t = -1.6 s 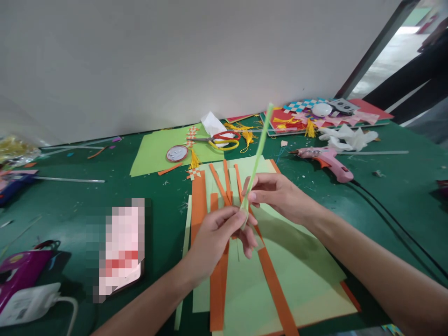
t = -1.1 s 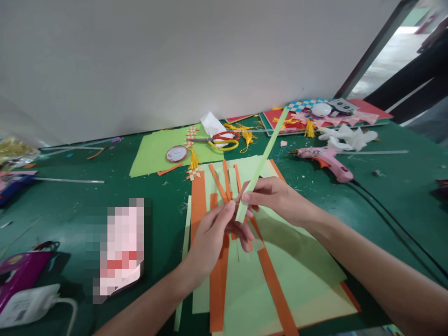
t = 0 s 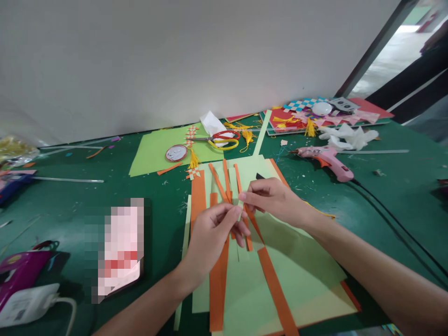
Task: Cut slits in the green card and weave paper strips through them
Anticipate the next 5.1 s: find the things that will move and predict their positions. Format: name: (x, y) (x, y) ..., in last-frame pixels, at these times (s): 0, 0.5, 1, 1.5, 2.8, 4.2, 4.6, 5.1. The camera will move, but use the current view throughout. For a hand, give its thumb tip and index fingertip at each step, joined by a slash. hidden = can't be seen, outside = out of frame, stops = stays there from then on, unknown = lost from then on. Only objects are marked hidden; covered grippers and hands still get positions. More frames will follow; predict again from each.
narrow folded light green paper strip: (255, 161) (252, 161) (271, 163) (268, 160) (268, 157) (272, 160) (278, 161) (281, 165)
left hand: (242, 206)/(247, 222) (242, 208)/(244, 224) (237, 199)/(236, 227) (247, 206)/(255, 223) (249, 215)/(252, 230) (241, 202)/(253, 224) (243, 204)/(253, 223) (240, 202)/(245, 222)
right hand: (236, 198)/(252, 210) (237, 194)/(254, 210) (238, 204)/(237, 208) (237, 203)/(248, 214) (240, 210)/(244, 212) (240, 216)/(247, 215) (241, 217)/(250, 214) (242, 213)/(244, 210)

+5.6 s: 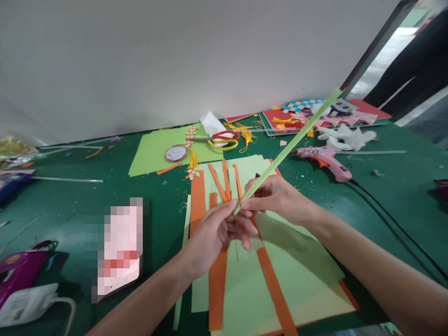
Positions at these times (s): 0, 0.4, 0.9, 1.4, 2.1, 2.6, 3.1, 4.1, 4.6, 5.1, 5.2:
narrow folded light green paper strip: (286, 152) (275, 155) (273, 155) (272, 157) (275, 158) (276, 162) (268, 171) (246, 202) (242, 209) (237, 217) (237, 217)
left hand: (236, 202)/(248, 221) (243, 211)/(254, 224) (242, 208)/(254, 222) (242, 209)/(252, 223) (243, 211)/(254, 225) (243, 211)/(252, 224) (242, 210)/(250, 225) (245, 212)/(252, 225) stops
right hand: (241, 209)/(246, 212) (240, 210)/(250, 212) (240, 209)/(248, 210) (241, 208)/(250, 209) (237, 213)/(253, 212) (241, 209)/(252, 212) (245, 197)/(261, 204) (244, 202)/(259, 207) (244, 201)/(261, 206) (243, 204)/(258, 207) (245, 199)/(261, 203)

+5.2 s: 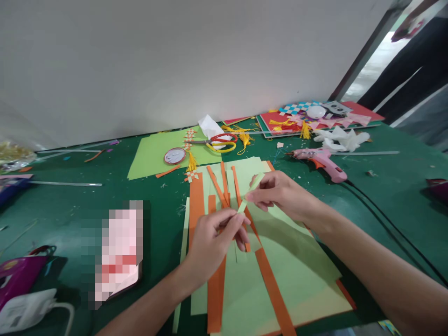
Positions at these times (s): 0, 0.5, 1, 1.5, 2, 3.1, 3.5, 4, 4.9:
narrow folded light green paper strip: (235, 218) (231, 228) (226, 240) (220, 240) (222, 244) (222, 251) (246, 249) (247, 256) (249, 254)
left hand: (244, 214)/(250, 229) (244, 216)/(250, 230) (242, 214)/(249, 233) (239, 211)/(246, 228) (243, 213)/(247, 232) (238, 208)/(248, 222) (243, 208)/(249, 227) (234, 204)/(229, 217) (235, 202)/(226, 220)
right hand: (243, 200)/(259, 204) (243, 197)/(261, 203) (245, 199)/(258, 204) (240, 212)/(249, 213) (244, 214)/(249, 216) (247, 194)/(249, 196) (241, 206)/(248, 207) (238, 213)/(246, 217) (237, 213)/(240, 216)

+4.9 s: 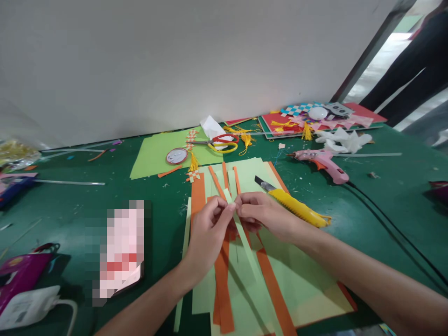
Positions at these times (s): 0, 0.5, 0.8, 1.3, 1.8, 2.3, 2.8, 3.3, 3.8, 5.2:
narrow folded light green paper strip: (250, 254) (247, 243) (245, 239) (241, 224) (236, 213) (228, 201) (216, 192) (194, 183) (230, 203) (214, 207)
left hand: (237, 203)/(228, 220) (227, 196)/(222, 212) (234, 202)/(229, 219) (237, 203)/(228, 220) (236, 202)/(227, 220) (234, 200)/(223, 219) (227, 194)/(221, 211) (207, 184)/(205, 198) (236, 203)/(230, 218) (222, 205)/(214, 221)
right hand: (238, 214)/(241, 217) (240, 219)/(243, 220) (240, 214)/(244, 216) (240, 213)/(245, 217) (239, 212)/(245, 217) (240, 213)/(244, 217) (239, 215)/(242, 217) (242, 213)/(245, 216) (240, 193)/(239, 194) (255, 219)/(237, 215)

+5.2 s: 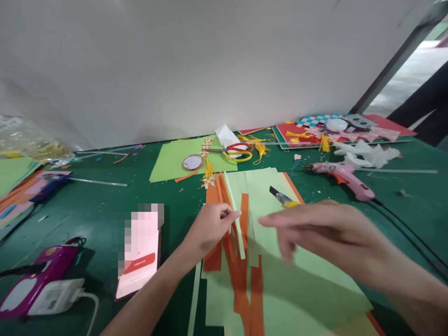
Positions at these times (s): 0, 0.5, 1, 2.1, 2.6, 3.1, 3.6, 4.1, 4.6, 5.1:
narrow folded light green paper strip: (234, 214) (238, 215) (236, 220) (237, 223) (239, 224) (244, 218) stops
wide light green paper strip: (253, 233) (253, 233) (253, 233) (253, 233) (253, 233) (253, 222) (251, 224) (262, 239) (263, 237) (261, 240)
left hand: (241, 212)/(233, 228) (243, 214)/(236, 228) (238, 211)/(227, 225) (244, 213)/(243, 207) (246, 214)/(247, 211) (250, 206)/(249, 224) (252, 206)/(255, 223) (267, 226)/(267, 248) (279, 244)/(280, 249) (280, 242)/(277, 243)

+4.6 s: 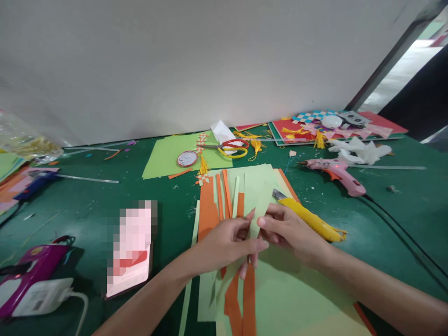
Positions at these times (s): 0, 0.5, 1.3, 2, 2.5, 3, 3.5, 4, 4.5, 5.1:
wide light green paper strip: (252, 235) (249, 238) (247, 246) (250, 251) (252, 259) (245, 252) (243, 246) (241, 241) (242, 238) (244, 237)
left hand: (269, 242)/(271, 247) (270, 240)/(267, 241) (263, 236)/(260, 264) (269, 254)/(260, 285) (270, 265)/(263, 277) (270, 239)/(276, 247) (266, 234)/(273, 242) (260, 226)/(268, 240) (262, 229)/(261, 243) (258, 224)/(257, 250)
right hand: (255, 221)/(258, 230) (254, 221)/(260, 232) (256, 217)/(265, 228) (273, 224)/(254, 223) (267, 225)/(260, 226) (255, 222)/(265, 233) (255, 220)/(262, 233) (256, 215)/(256, 224) stops

